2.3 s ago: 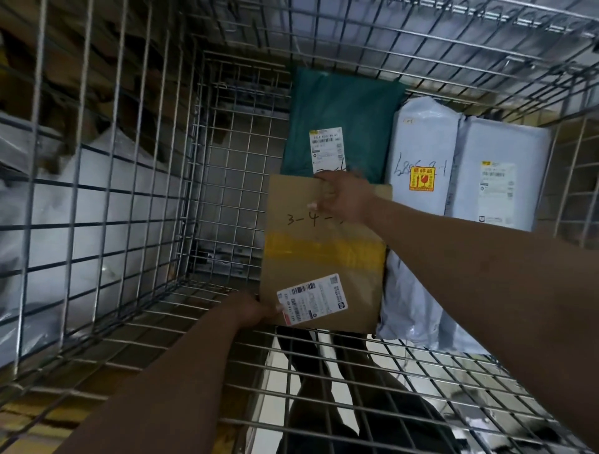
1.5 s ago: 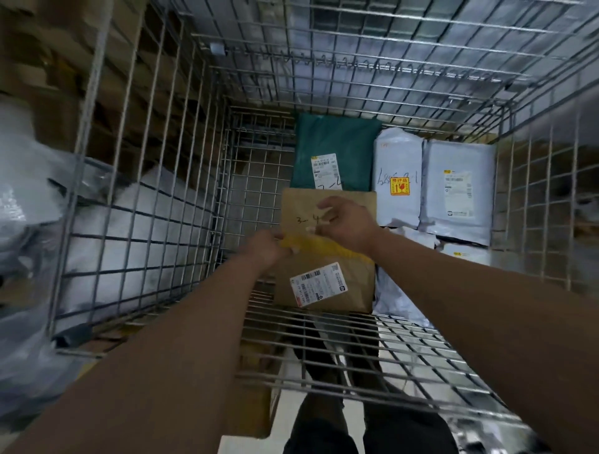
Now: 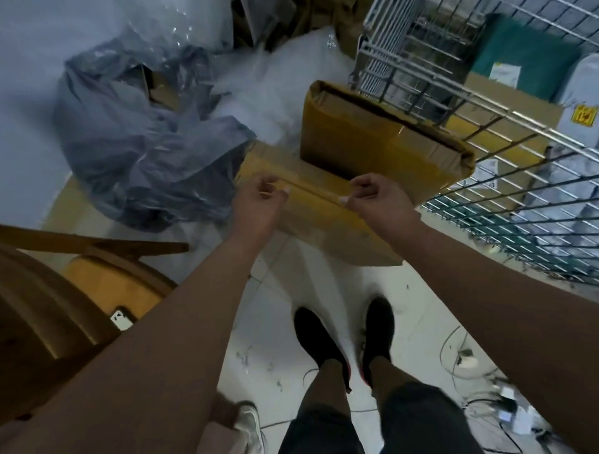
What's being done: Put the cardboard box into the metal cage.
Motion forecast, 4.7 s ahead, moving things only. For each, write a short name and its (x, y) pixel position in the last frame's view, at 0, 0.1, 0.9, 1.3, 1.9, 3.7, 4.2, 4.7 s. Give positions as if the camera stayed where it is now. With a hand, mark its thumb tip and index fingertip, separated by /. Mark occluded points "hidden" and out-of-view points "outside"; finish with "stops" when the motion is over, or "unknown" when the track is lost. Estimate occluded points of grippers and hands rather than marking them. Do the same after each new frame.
large square cardboard box with yellow tape stripe: (316, 206) (316, 206) (327, 210) (319, 243) (315, 259) outside (480, 5) outside
left hand: (286, 187)/(280, 178) (281, 189)/(264, 176) (280, 173)/(239, 162) (256, 190)/(221, 211) (245, 210)/(227, 227) unknown
right hand: (339, 196)/(349, 182) (355, 197)/(364, 188) (373, 223)/(407, 215) (397, 227)/(394, 237) (406, 229)/(389, 255) outside unknown

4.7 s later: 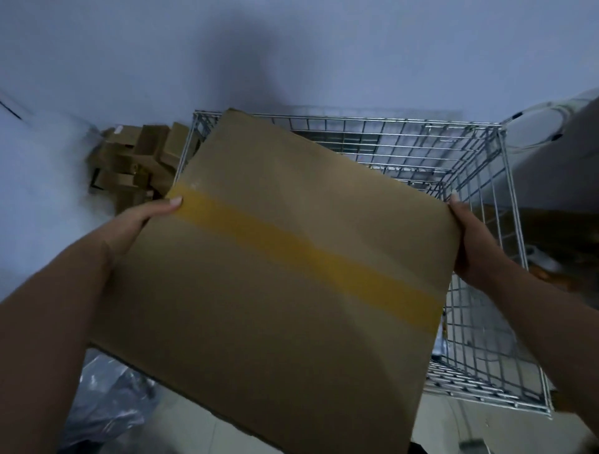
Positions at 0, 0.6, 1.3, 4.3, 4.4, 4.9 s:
large square cardboard box with yellow tape stripe: (281, 286) (302, 257) (307, 237) (286, 238) (279, 238) (263, 227)
left hand: (183, 203)/(198, 223) (203, 193)/(214, 212) (209, 201)/(223, 216) (215, 259)/(219, 275) (212, 262)/(214, 279) (221, 269)/(227, 285)
right hand: (448, 196)/(423, 209) (433, 176)/(411, 189) (411, 170)/(393, 177) (338, 173)/(332, 175) (326, 166)/(320, 171) (299, 147)/(298, 155)

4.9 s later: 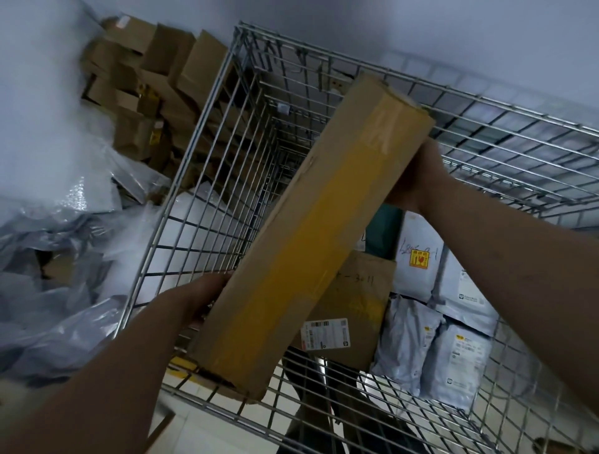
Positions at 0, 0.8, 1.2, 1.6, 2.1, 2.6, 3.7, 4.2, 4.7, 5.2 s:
large square cardboard box with yellow tape stripe: (309, 239) (270, 237) (272, 224) (268, 215) (246, 214) (250, 212) (247, 221) stops
long flat worn cardboard box with yellow taped ends: (240, 378) (240, 378) (240, 378) (240, 378) (240, 378) (240, 378) (240, 378) (240, 378) (240, 378) (210, 368)
left hand: (239, 276)/(243, 294) (218, 262)/(241, 278) (217, 241)/(239, 257) (273, 213)/(230, 184) (263, 229)/(217, 185) (274, 235)/(237, 193) (292, 317)/(296, 313) outside (159, 440)/(155, 418) (181, 408)/(182, 365)
right hand: (393, 131)/(387, 143) (322, 145)/(305, 163) (324, 143)/(304, 162) (303, 152)/(282, 178) (271, 170)/(263, 192) (269, 183)/(270, 199) (309, 317)/(301, 310) outside (180, 449)/(187, 439) (220, 421)/(229, 405)

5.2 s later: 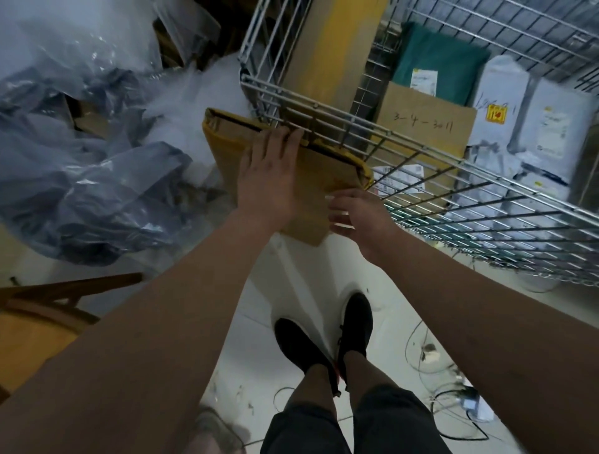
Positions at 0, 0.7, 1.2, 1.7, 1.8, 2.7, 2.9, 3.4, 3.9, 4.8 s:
long flat worn cardboard box with yellow taped ends: (295, 183) (275, 200) (234, 115) hidden hidden hidden hidden outside outside outside
left hand: (288, 185)/(294, 133) (268, 201)/(270, 162) unknown
right hand: (327, 204)/(329, 199) (328, 232)/(350, 190) (385, 172)/(397, 94) unknown

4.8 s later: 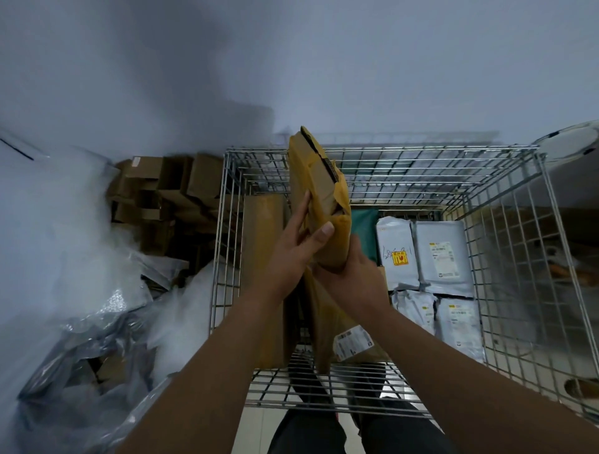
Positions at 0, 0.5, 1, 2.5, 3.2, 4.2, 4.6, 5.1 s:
long flat worn cardboard box with yellow taped ends: (321, 239) (318, 238) (320, 240) (434, 247) (403, 223) (386, 192) (380, 194) (379, 190)
left hand: (337, 226)/(312, 190) (353, 240)/(310, 193) (350, 237)/(310, 192) (357, 291)/(365, 257) (348, 230)/(351, 212) (350, 189)/(353, 173) (345, 197)/(348, 178) (330, 177)/(333, 172)
right hand: (309, 263)/(337, 247) (319, 260)/(325, 254) (309, 268)/(337, 233) (477, 238)/(484, 241) (463, 231)/(480, 201) (445, 202)/(459, 178) (433, 205)/(443, 182) (429, 195)/(441, 167)

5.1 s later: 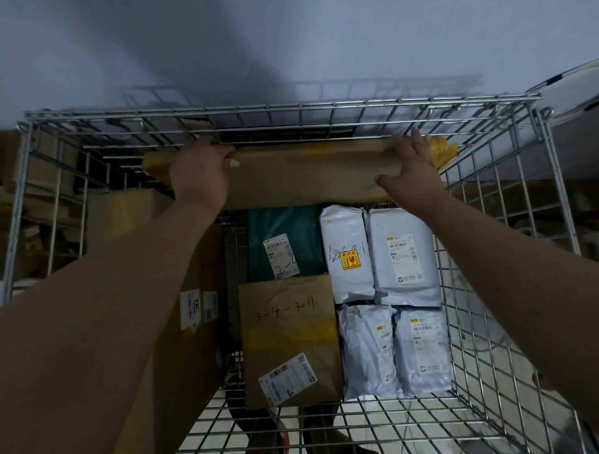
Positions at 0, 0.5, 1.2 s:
left hand: (223, 157)/(231, 147) (229, 154)/(226, 144) (272, 243)/(269, 230)
right hand: (378, 179)/(394, 134) (382, 185)/(395, 141) (298, 243)/(301, 231)

